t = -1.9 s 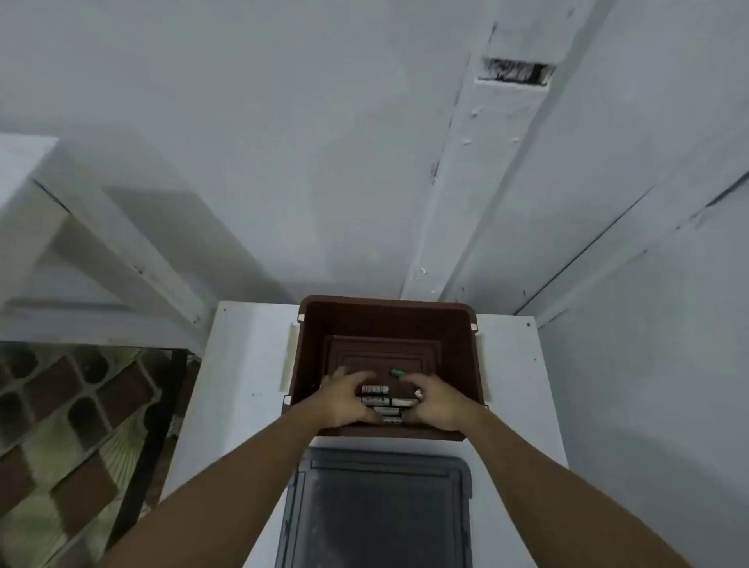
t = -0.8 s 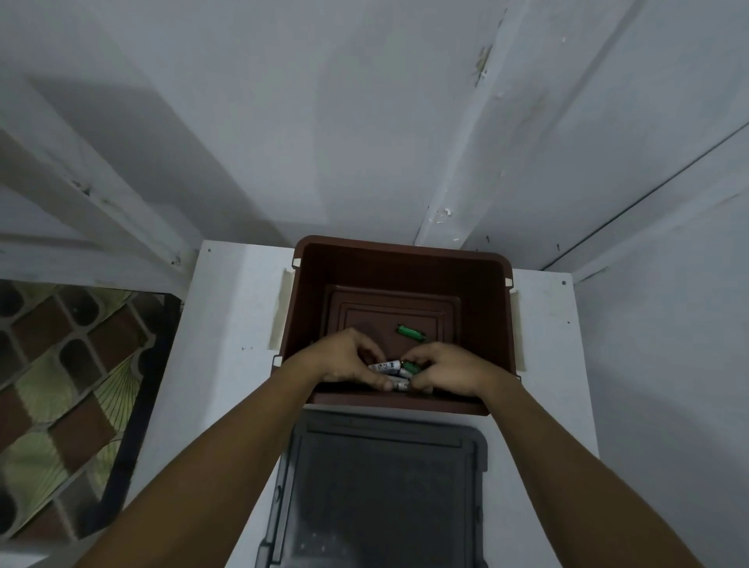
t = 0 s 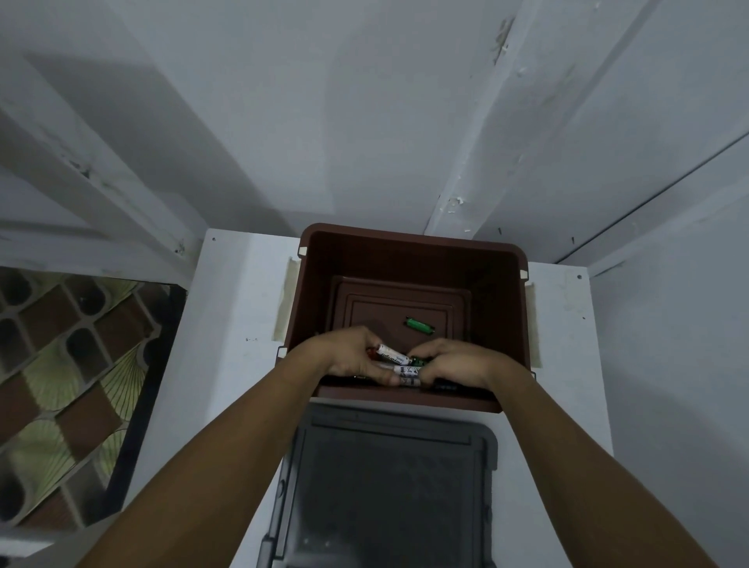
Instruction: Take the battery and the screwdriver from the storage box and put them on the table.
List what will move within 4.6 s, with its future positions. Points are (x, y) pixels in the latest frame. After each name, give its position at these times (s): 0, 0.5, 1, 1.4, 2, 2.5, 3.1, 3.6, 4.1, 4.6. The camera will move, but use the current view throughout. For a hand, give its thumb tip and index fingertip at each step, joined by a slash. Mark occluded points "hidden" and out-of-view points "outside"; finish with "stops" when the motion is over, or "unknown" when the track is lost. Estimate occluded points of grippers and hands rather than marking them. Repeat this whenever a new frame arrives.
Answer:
handful of batteries: (390, 358) (390, 356) (390, 356) (391, 357) (393, 361) (391, 361) (385, 358) (380, 356) (378, 367) (359, 319)
handful of mixed batteries: (413, 368) (414, 368) (413, 367) (413, 367) (414, 364) (419, 363) (420, 360) (425, 357) (428, 350) (460, 307)
left hand: (399, 382)/(390, 369) (404, 380)/(398, 368) (407, 378)/(404, 376) (409, 378)/(403, 369) (412, 377)/(404, 377) (401, 379)/(398, 382) (391, 379)/(393, 380) (401, 379)/(388, 380) (393, 385)/(381, 385) (389, 309)/(376, 324)
right hand: (420, 383)/(400, 380) (418, 383)/(400, 374) (415, 380)/(401, 374) (415, 377)/(401, 374) (411, 377)/(399, 358) (406, 381)/(408, 384) (401, 381)/(402, 380) (407, 377)/(410, 374) (413, 368)/(413, 366) (437, 295)/(430, 298)

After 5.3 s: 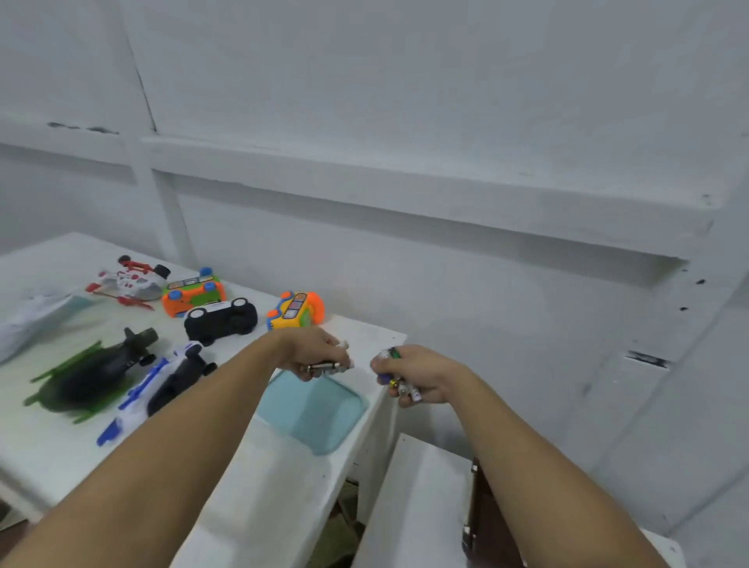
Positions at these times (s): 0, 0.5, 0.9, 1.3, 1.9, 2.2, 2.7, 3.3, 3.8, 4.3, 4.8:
handful of batteries: (329, 363) (293, 387) (296, 386) (293, 388) (293, 388) (293, 388) (293, 388) (293, 388) hidden hidden hidden
handful of mixed batteries: (396, 375) (321, 376) (322, 380) (326, 386) (333, 395) (333, 395) (333, 395) (333, 395) hidden hidden hidden
small bunch of green and black batteries: (553, 535) (553, 535) (553, 535) (553, 535) (553, 535) (553, 535) (553, 535) (553, 535) (553, 535) (553, 535) (558, 557)
red-handled screwdriver: (563, 565) (563, 565) (563, 565) (563, 565) (563, 565) (563, 565) (563, 565) (563, 565) outside (553, 563) (550, 554)
left hand: (350, 363)/(341, 367) (307, 383)/(308, 384) (305, 374)/(303, 373) (300, 381)/(299, 360) (296, 378)/(297, 359) (300, 371)/(300, 353) (343, 374)/(344, 357) (529, 501)/(521, 492) outside/(507, 557) outside outside
right hand: (372, 368)/(380, 371) (313, 391)/(320, 383) (313, 392)/(314, 368) (323, 395)/(318, 364) (325, 385)/(313, 359) (323, 382)/(317, 357) (370, 380)/(365, 359) (560, 509)/(557, 502) outside/(553, 564) outside/(535, 564) outside

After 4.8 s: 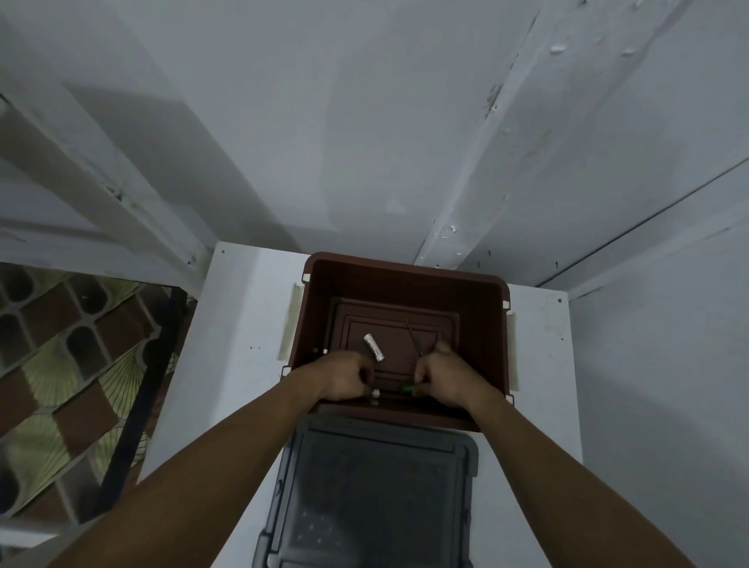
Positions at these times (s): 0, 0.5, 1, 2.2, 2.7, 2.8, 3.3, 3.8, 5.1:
small bunch of white and red batteries: (373, 394) (368, 402) (371, 402) (378, 388) (382, 363) (380, 364) (366, 374) (359, 386) (372, 397)
small bunch of green and black batteries: (411, 390) (415, 408) stops
red-handled screwdriver: (419, 351) (424, 378) (432, 395) (422, 399) stops
left hand: (370, 386)/(370, 384) (369, 402)/(363, 400) (376, 402)/(369, 400) (384, 388)/(380, 389) (378, 362)/(381, 357) (375, 364)/(380, 358) (361, 376)/(366, 362) (358, 384)/(355, 388) (372, 399)/(366, 402)
right hand: (413, 393)/(415, 386) (449, 398)/(423, 406) (436, 415)/(415, 409) (431, 424)/(402, 407) (433, 423)/(400, 407) (433, 424)/(399, 407) stops

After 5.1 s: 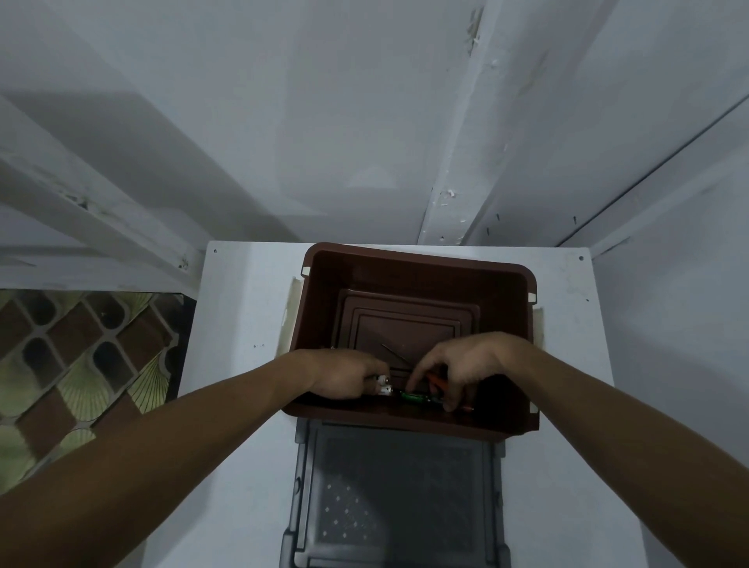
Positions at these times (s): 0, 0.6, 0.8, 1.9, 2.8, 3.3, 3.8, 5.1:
small bunch of white and red batteries: (383, 384) (381, 386) (381, 384) (378, 386) (367, 375) (351, 369) (354, 318) (343, 342)
small bunch of green and black batteries: (412, 396) (414, 396) (413, 397) (438, 403) (440, 406) (437, 410) (438, 411) (433, 407)
red-handled screwdriver: (433, 378) (431, 377) (431, 378) (446, 383) (467, 391) (465, 394) (469, 394) (462, 393)
left hand: (382, 386)/(377, 389) (378, 388)/(374, 391) (380, 386)/(376, 389) (386, 393)/(381, 395) (362, 387)/(372, 383) (354, 370)/(369, 371) (389, 344)/(358, 339) (326, 379)/(338, 344)
right hand: (449, 407)/(407, 389) (424, 403)/(412, 393) (427, 403)/(416, 396) (451, 408)/(433, 408) (453, 402)/(439, 404) stops

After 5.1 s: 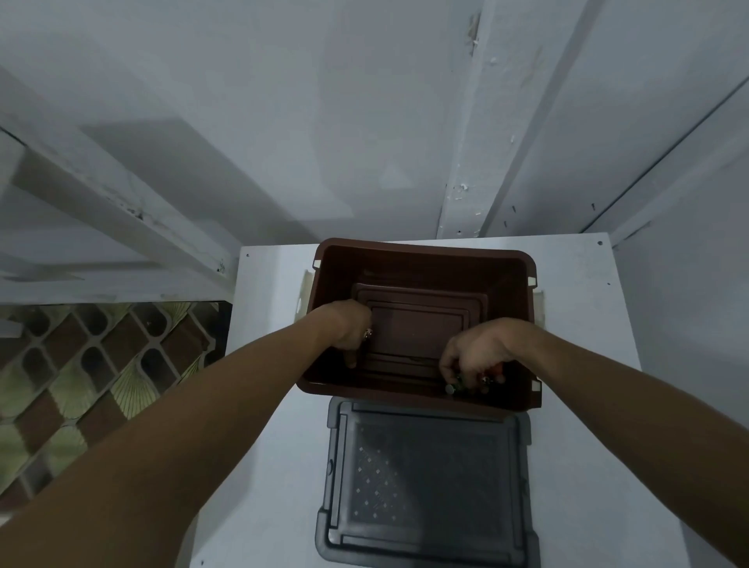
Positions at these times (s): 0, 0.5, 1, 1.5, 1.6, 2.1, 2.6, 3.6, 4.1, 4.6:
small bunch of white and red batteries: (367, 333) (375, 325) (355, 288) outside hidden outside outside outside outside outside
small bunch of green and black batteries: (454, 386) (447, 382) (444, 336) outside hidden outside outside outside outside outside
red-handled screwdriver: (483, 376) (480, 367) (455, 310) hidden hidden outside outside outside outside outside
left hand: (353, 366)/(363, 336) (370, 359)/(370, 349) (364, 336)/(335, 300) unknown
right hand: (472, 382)/(460, 385) (466, 379)/(452, 380) (464, 342)/(447, 335) (72, 39)/outside unknown

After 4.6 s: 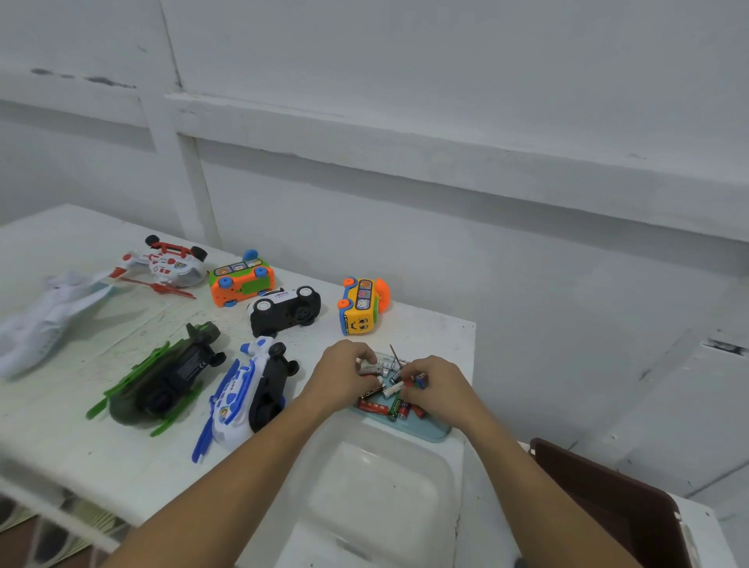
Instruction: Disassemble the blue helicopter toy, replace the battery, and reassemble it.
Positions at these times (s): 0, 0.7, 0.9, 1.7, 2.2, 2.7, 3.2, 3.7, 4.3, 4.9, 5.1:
red-handled screwdriver: (410, 392) (410, 392) (410, 392) (406, 384) (404, 378) (395, 343) (343, 265) (303, 257) (296, 257) (279, 249) (270, 246)
blue and white toy helicopter: (248, 395) (248, 395) (259, 394) (307, 367) (321, 363) (319, 359) (310, 356) (303, 360) (307, 363) stops
left hand: (378, 375)/(374, 359) (259, 382)/(244, 355) (255, 381)/(249, 354) (287, 356)/(293, 323) (302, 350)/(300, 333) (304, 349)/(297, 331) (297, 347)/(292, 299) (293, 350)/(285, 299) (295, 353)/(289, 301) (294, 345)/(292, 299) (294, 345)/(292, 300)
right hand: (402, 387)/(398, 374) (282, 369)/(289, 346) (266, 376)/(275, 360) (311, 357)/(321, 316) (411, 396)/(412, 382) (409, 350)/(405, 344) (369, 271)/(365, 235) (327, 265)/(319, 234) (310, 266)/(302, 239) (307, 256)/(292, 221) (284, 259)/(279, 219)

